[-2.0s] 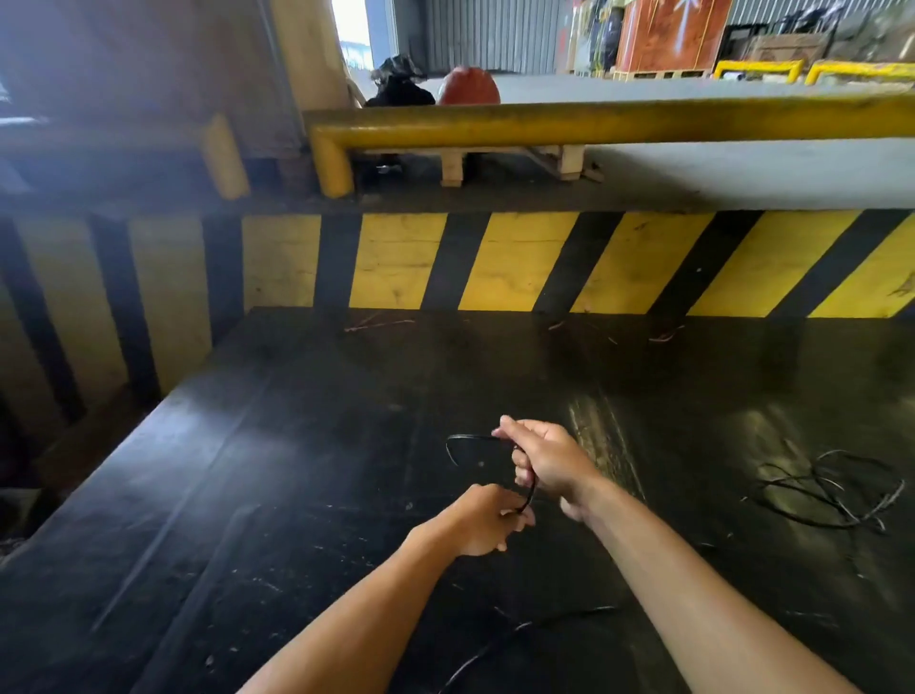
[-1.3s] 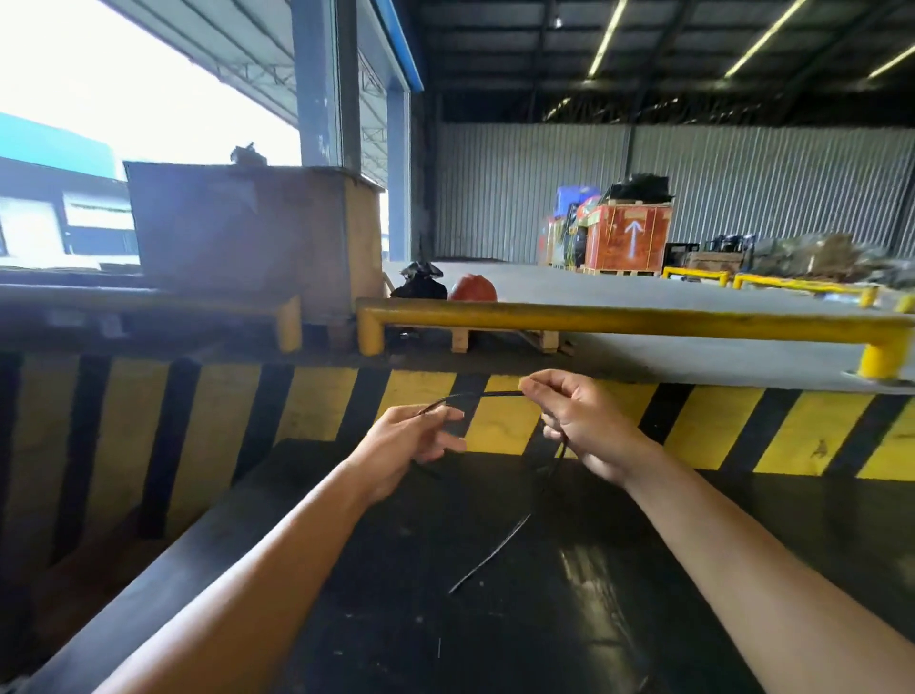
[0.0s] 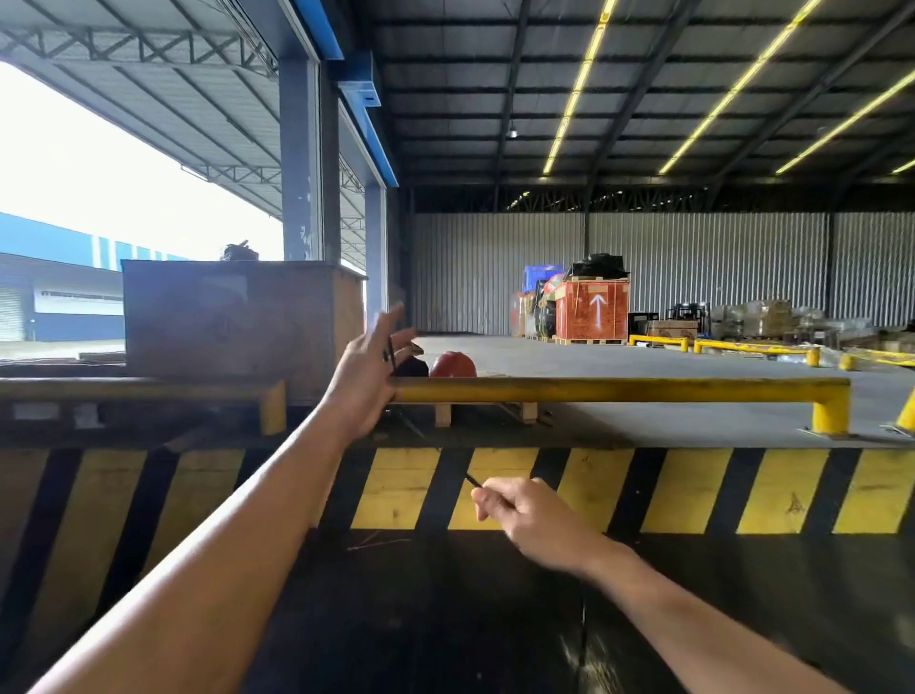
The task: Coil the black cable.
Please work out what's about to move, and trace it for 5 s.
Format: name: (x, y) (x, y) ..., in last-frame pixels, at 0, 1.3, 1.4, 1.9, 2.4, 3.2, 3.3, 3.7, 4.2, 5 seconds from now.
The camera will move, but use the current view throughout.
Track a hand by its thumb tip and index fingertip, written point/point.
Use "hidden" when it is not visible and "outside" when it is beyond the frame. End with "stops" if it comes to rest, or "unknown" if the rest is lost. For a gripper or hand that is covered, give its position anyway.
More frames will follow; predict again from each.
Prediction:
black cable: (429, 436) (525, 412) (490, 431) (513, 533) (438, 528) (466, 537) (442, 590) (444, 436) (419, 544) (431, 490)
left hand: (386, 309)/(411, 309) (502, 350)/(545, 333) (485, 361)/(510, 349) (523, 467)/(574, 471) (418, 509)/(423, 527) (464, 514)/(461, 546) (487, 532)/(502, 571) (425, 385)/(461, 379) (448, 487)/(465, 519) (449, 468)/(442, 504)
right hand: (472, 487)/(480, 522) (487, 542)/(502, 577) (481, 577)/(502, 609) (541, 508)/(546, 528) (566, 479)/(587, 499) (525, 500)/(538, 511) (518, 480)/(532, 487) (450, 560)/(459, 596) (512, 429)/(527, 438) (522, 427)/(539, 434)

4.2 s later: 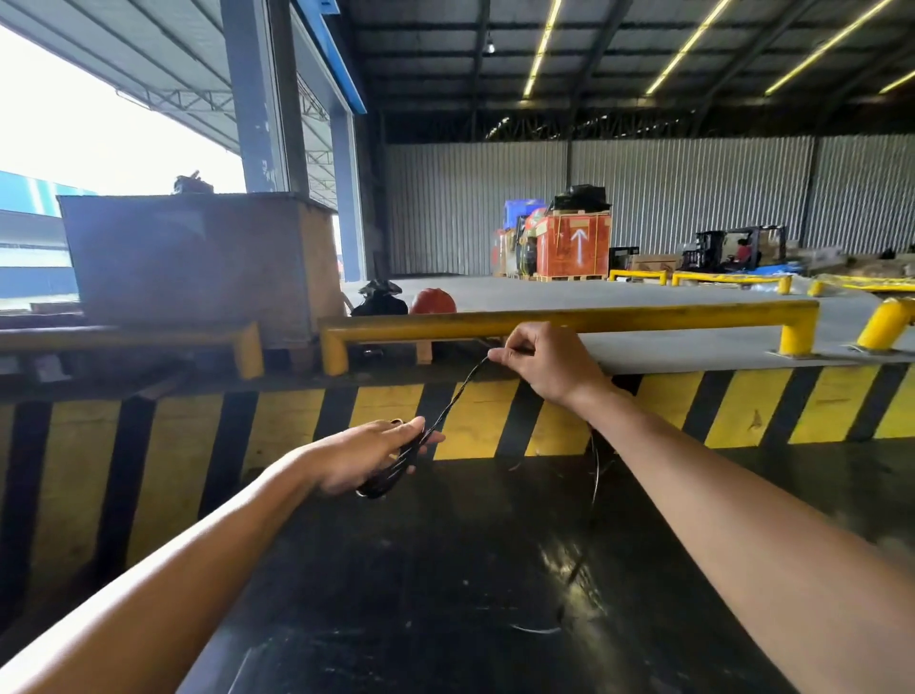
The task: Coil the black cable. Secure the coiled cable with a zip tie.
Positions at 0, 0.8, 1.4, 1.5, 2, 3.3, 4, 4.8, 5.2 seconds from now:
black cable: (397, 467) (407, 414) (383, 402) (387, 454) (459, 375) (475, 485) (508, 568) outside outside
left hand: (424, 411)/(443, 442) (424, 392)/(419, 428) (400, 357)/(409, 385) (422, 403)/(425, 432) (429, 316)/(480, 311) (487, 424)/(518, 460) (521, 460)/(510, 540) outside outside
right hand: (488, 352)/(504, 360) (498, 347)/(516, 355) (478, 433)/(502, 452) (503, 412)/(531, 422) (471, 470)/(485, 485) (492, 470)/(507, 478) (532, 501)/(527, 525) outside outside

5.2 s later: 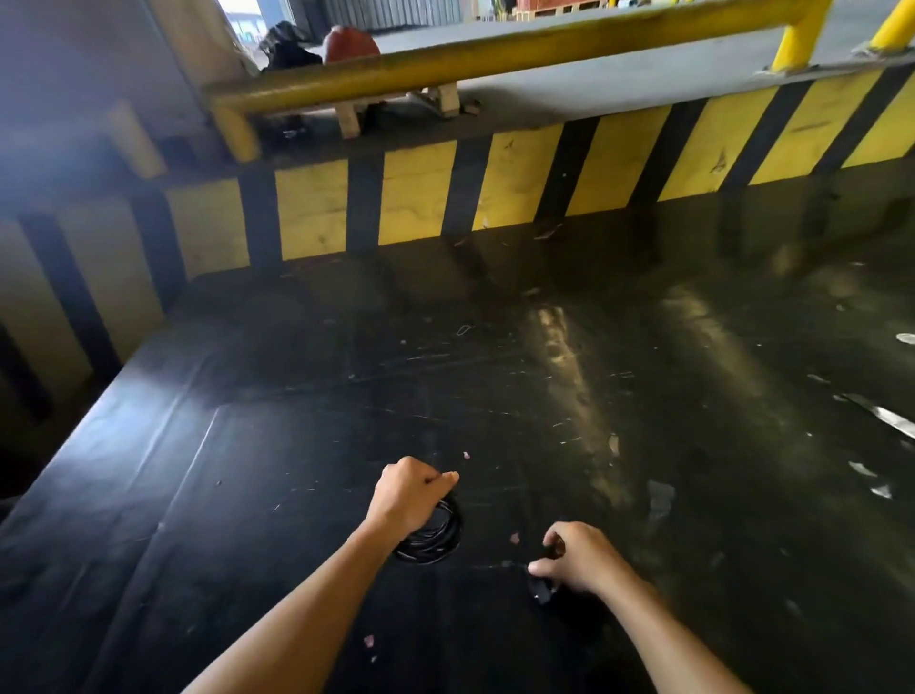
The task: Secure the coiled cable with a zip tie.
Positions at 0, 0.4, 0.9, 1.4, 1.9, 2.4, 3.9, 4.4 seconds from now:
black cable: (429, 529) (421, 540) (442, 460) (438, 342) (438, 304) (451, 287) (464, 284) (461, 261)
black tie strap with grey tag: (549, 569) (538, 551) (503, 397) (492, 257) (479, 216) (512, 180) (507, 162) (472, 152)
left hand: (452, 473)/(417, 499) (452, 485)/(415, 511) (479, 410)/(484, 415) (477, 282)/(478, 300) (467, 240)/(475, 254) (488, 223)/(497, 239) (502, 207)/(508, 222) (472, 191)/(481, 214)
right hand: (528, 568)/(542, 553) (535, 536)/(542, 543) (511, 401)/(499, 384) (491, 275)/(478, 258) (469, 255)/(468, 235) (546, 182)/(527, 191) (499, 218)/(490, 212) (477, 223)/(469, 200)

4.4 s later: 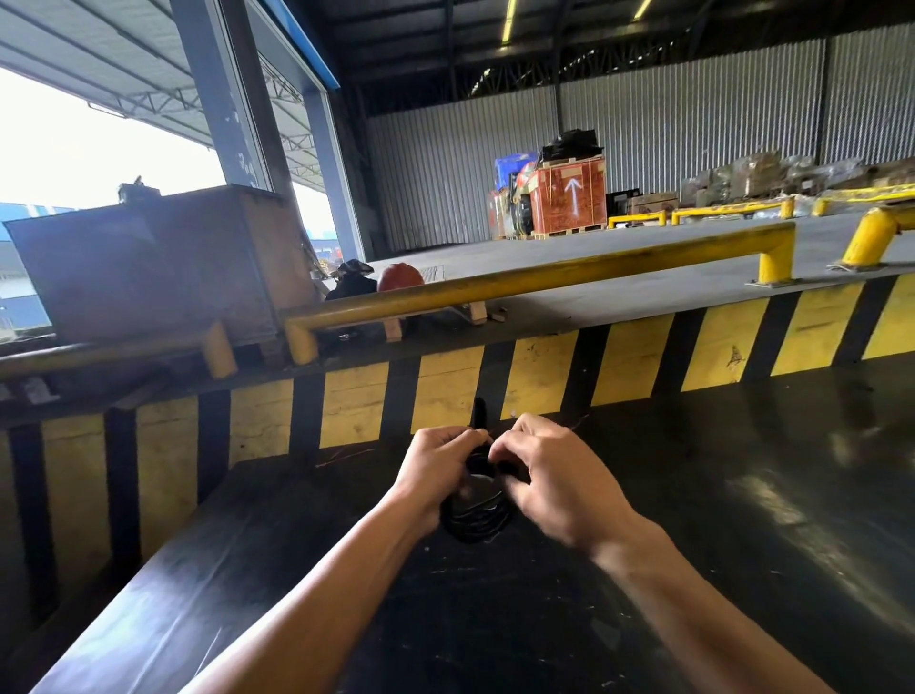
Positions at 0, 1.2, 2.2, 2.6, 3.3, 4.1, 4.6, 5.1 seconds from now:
black cable: (478, 504) (487, 523) outside outside (427, 666) (400, 421) (412, 405) (422, 410)
black tie strap with grey tag: (480, 436) (497, 472) outside outside (465, 670) (433, 433) (445, 419) (467, 432)
black tie strap with grey tag: outside outside outside outside (470, 597) (415, 377) (428, 341) (467, 367)
left hand: (488, 432)/(497, 452) (487, 439)/(505, 495) (507, 687)/(498, 649) outside (438, 578)/(454, 611) (415, 345)/(423, 379) (428, 326)/(445, 350) (417, 323)/(453, 331)
right hand: (492, 471)/(484, 449) (497, 462)/(503, 465) outside outside (464, 589)/(478, 598) (409, 375)/(417, 379) (432, 330)/(437, 338) (434, 397)/(449, 374)

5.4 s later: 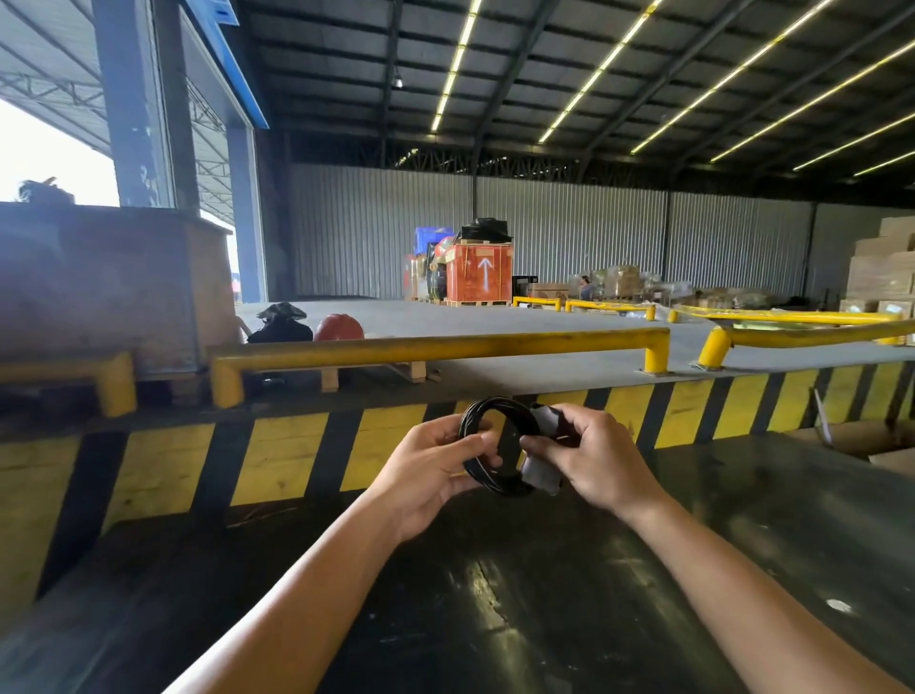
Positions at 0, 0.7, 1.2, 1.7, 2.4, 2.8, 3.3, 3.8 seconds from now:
black cable: (500, 446) (485, 445) (515, 465) (572, 475) (580, 495) (560, 524) (512, 530) outside
black tie strap with grey tag: (540, 474) (521, 469) (552, 501) (610, 514) (600, 531) (580, 572) (500, 575) outside
black tie strap with grey tag: (546, 419) (555, 404) (532, 444) (572, 447) (599, 456) (581, 474) (548, 504) outside
left hand: (494, 439)/(503, 429) (475, 443)/(477, 430) (502, 460)/(500, 439) (560, 480)/(557, 442) (569, 511)/(577, 439) (542, 526)/(569, 468) (515, 570)/(512, 553) outside
right hand: (520, 438)/(523, 426) (539, 415)/(531, 417) (520, 457)/(508, 446) (580, 459)/(565, 442) (602, 460)/(603, 451) (578, 469)/(579, 467) (550, 502)/(560, 491) outside

